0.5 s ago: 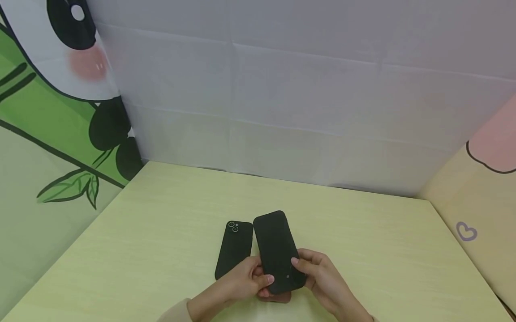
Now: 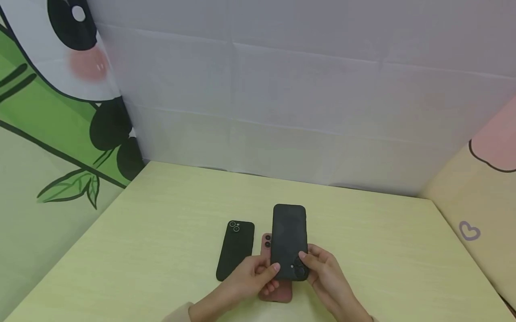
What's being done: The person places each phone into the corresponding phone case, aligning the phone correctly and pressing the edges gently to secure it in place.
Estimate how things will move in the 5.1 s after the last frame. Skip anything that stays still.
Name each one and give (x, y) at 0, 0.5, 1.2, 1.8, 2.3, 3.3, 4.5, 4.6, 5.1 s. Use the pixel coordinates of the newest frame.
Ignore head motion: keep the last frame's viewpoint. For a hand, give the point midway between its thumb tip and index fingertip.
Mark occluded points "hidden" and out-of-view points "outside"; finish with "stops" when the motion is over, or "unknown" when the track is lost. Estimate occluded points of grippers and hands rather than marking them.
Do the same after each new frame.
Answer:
black phone in black case: (289, 242) (300, 245) (302, 241) (294, 249) (292, 254) (286, 262) (282, 266) (282, 266) (280, 271)
left hand: (270, 269) (268, 256) (271, 245) (257, 240) (256, 240) (250, 245) (249, 244) (249, 244) (245, 249)
right hand: (288, 248) (295, 236) (299, 229) (304, 227) (305, 231) (303, 242) (302, 249) (302, 248) (299, 252)

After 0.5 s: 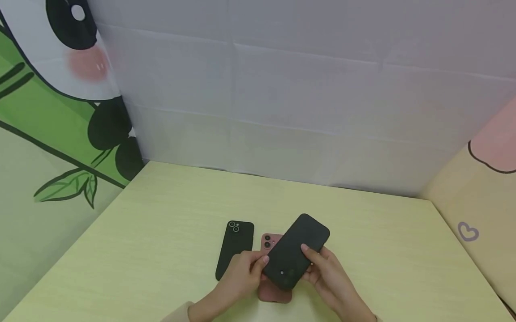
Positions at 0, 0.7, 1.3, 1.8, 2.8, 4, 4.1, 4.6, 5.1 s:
black phone in black case: (296, 251) (299, 247) (290, 256) (288, 260) (282, 269) (277, 273) (277, 273) (275, 278) (270, 275)
left hand: (263, 262) (266, 251) (252, 245) (251, 245) (246, 250) (244, 250) (244, 249) (240, 254) (238, 247)
right hand: (291, 242) (296, 236) (301, 233) (302, 237) (299, 249) (298, 256) (298, 255) (295, 259) (293, 259)

